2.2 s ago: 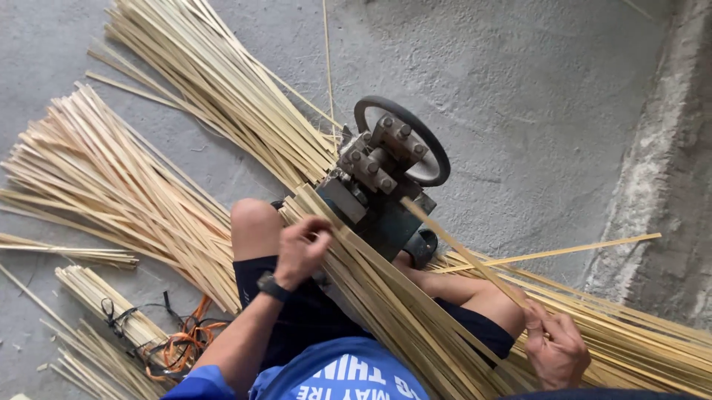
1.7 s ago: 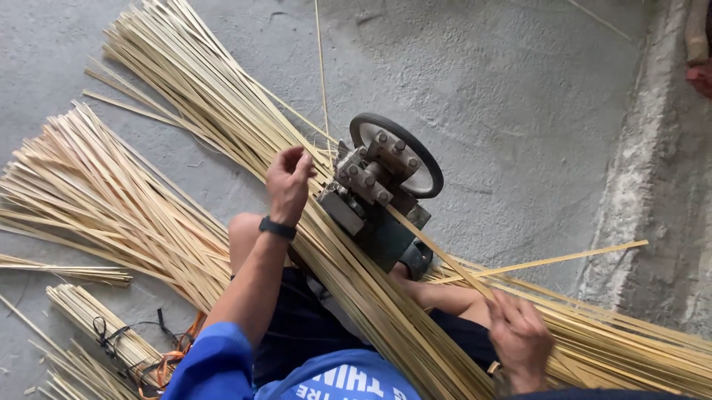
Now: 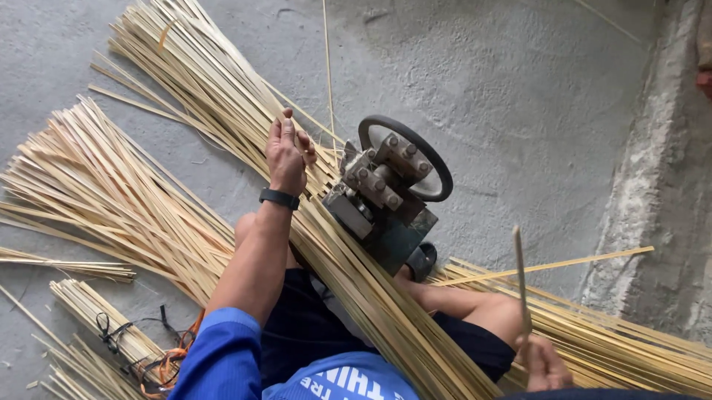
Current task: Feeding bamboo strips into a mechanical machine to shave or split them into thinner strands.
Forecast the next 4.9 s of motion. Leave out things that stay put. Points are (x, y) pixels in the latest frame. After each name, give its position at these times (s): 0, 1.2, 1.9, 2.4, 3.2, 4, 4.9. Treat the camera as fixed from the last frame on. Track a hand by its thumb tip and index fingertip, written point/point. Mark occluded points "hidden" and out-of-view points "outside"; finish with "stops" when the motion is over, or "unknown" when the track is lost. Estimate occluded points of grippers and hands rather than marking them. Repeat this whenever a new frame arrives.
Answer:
bunch of thin shaved bamboo strands: hidden (298, 81) (297, 87) (287, 91) (305, 87) (291, 93) (304, 90)
bamboo strip: hidden (405, 219) (275, 97) hidden hidden hidden hidden
bamboo strip: hidden hidden (445, 322) (503, 309) (400, 218) (265, 90) hidden
bamboo strip: hidden hidden hidden (474, 331) (474, 331) (505, 330) (414, 227)
left hand: (288, 123)/(293, 112) (323, 133)/(333, 136) (320, 128)/(329, 132) (303, 126)/(319, 131) (324, 133)/(332, 140) (310, 125)/(322, 129) (322, 131)/(330, 139)

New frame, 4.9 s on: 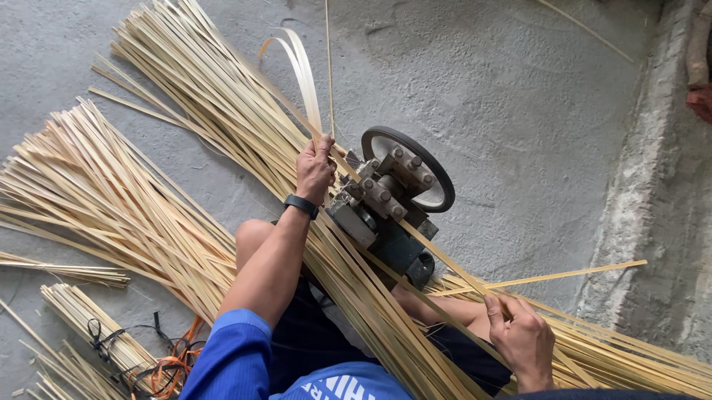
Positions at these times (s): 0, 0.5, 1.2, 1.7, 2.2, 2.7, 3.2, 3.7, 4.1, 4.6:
bunch of thin shaved bamboo strands: (309, 94) (309, 89) (291, 82) (311, 93) (322, 92) (313, 91) (284, 84) (306, 92) (315, 92) (307, 89)
bamboo strip: (417, 234) (270, 86) hidden hidden hidden hidden hidden hidden hidden hidden
bamboo strip: hidden (456, 322) (525, 327) (446, 258) (354, 176) (277, 99) hidden hidden hidden hidden
bamboo strip: hidden hidden hidden hidden hidden (429, 330) (529, 338) (436, 250) (354, 177) (254, 85)
left hand: (326, 136)/(333, 144) (327, 133)/(335, 140) (302, 120)/(318, 129) (340, 143)/(335, 144) (337, 141)/(339, 148) (330, 131)/(333, 140) (300, 123)/(316, 126) (331, 138)/(331, 144) (329, 136)/(333, 144) (326, 134)/(331, 138)
right hand: (487, 299)/(494, 300) (446, 316)/(449, 313) (532, 348)/(545, 337) (492, 306)/(503, 300) (485, 310)/(493, 310) (430, 339)/(435, 333) (540, 356)/(534, 346) (486, 297)/(489, 291) (486, 302)/(497, 302) (421, 327)/(427, 321)

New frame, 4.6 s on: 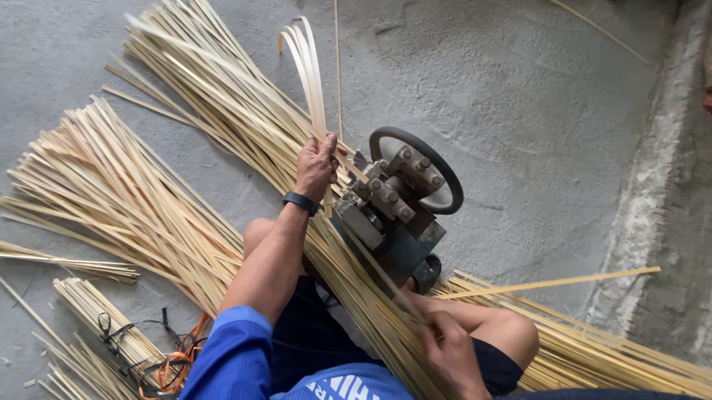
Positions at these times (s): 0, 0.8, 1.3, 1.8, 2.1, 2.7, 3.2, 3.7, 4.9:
bunch of thin shaved bamboo strands: (314, 91) (305, 92) (319, 95) (322, 93) (315, 94) (308, 94) (283, 97) (310, 93) (297, 95)
bamboo strip: (423, 322) (488, 299) (363, 183) (276, 87) (285, 99) (281, 98) hidden hidden hidden
bamboo strip: hidden hidden hidden hidden (438, 329) (480, 340) (510, 327) (422, 237) (318, 149)
left hand: (331, 136)/(336, 139) (333, 137)/(333, 142) (338, 141)/(340, 143) (341, 137)/(343, 138) (335, 133)/(337, 133) (330, 131)/(334, 134) (308, 128)/(315, 133) (337, 141)/(337, 142) (319, 129)/(323, 132)
right hand: (424, 329)/(430, 323) (493, 309)/(501, 298) (488, 301)/(495, 302) (424, 340)/(428, 329) (441, 339)/(446, 334) (482, 349)/(486, 337) (514, 332)/(520, 326) (485, 303)/(493, 296) (452, 371)/(456, 358)

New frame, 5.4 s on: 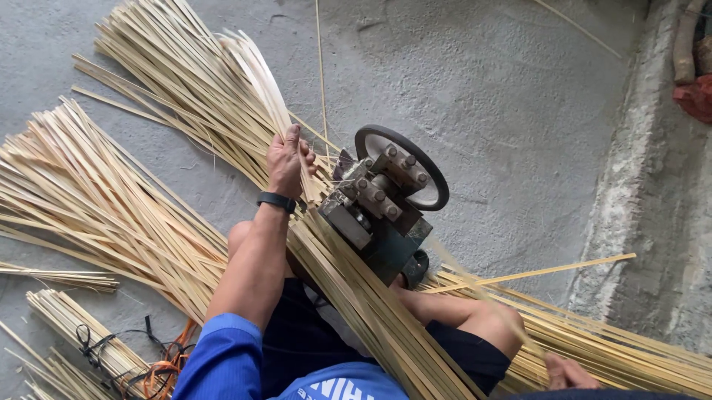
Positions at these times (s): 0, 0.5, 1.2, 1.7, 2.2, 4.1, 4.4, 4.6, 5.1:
bunch of thin shaved bamboo strands: (270, 94) (285, 94) (298, 90) (302, 92) (279, 86) (276, 89) (279, 96) (289, 96) (298, 94)
bamboo strip: hidden (509, 323) (397, 223) (258, 89) hidden hidden hidden hidden hidden
bamboo strip: hidden hidden hidden hidden hidden hidden hidden (478, 291) (396, 225)
left hand: (293, 127)/(299, 134) (319, 138)/(315, 136) (323, 137)/(324, 139) (324, 135)/(327, 140) (302, 122)/(310, 133) (299, 123)/(304, 134) (311, 137)/(309, 137) (325, 145)/(316, 139) (325, 142)/(323, 139)

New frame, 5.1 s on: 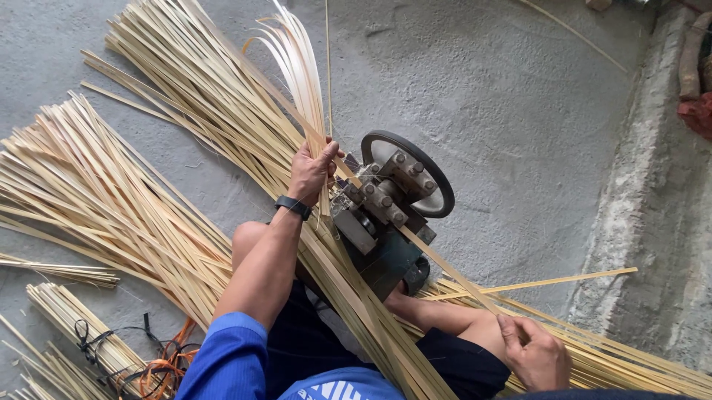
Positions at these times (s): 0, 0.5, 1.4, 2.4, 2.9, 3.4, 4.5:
bunch of thin shaved bamboo strands: (308, 94) (312, 93) (304, 101) (307, 98) (288, 92) (295, 108) (273, 74)
bamboo strip: (400, 228) (266, 88) hidden hidden hidden hidden hidden
bamboo strip: hidden hidden (446, 269) (260, 83) (255, 92) hidden hidden
left hand: (333, 143)/(330, 140) (335, 141)/(333, 139) (336, 146)/(328, 142) (332, 140)/(331, 139) (312, 126)/(316, 131) (328, 145)/(319, 144) (295, 101)/(293, 101)
right hand: (501, 319)/(508, 321) (420, 348)/(424, 347) (491, 314)/(500, 306) (416, 360)/(418, 355) unknown

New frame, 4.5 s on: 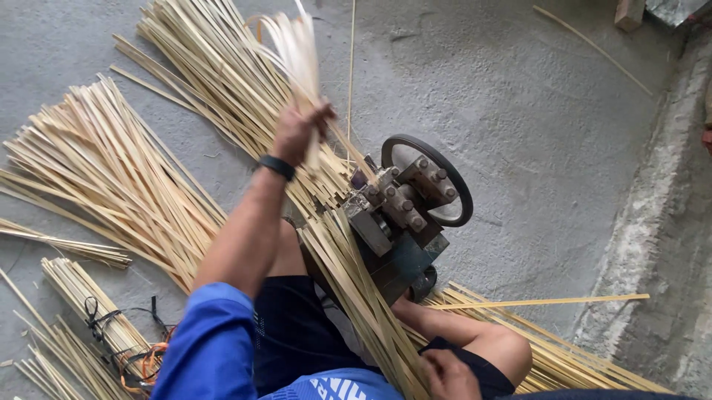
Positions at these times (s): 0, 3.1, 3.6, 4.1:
bundle of unshaved bamboo strips: (369, 314) (391, 309) stops
bamboo strip: hidden hidden (508, 328) (422, 229)
left hand: (323, 100)/(320, 100) (376, 268)/(361, 238) (343, 145)/(336, 137) (347, 135)/(356, 135)

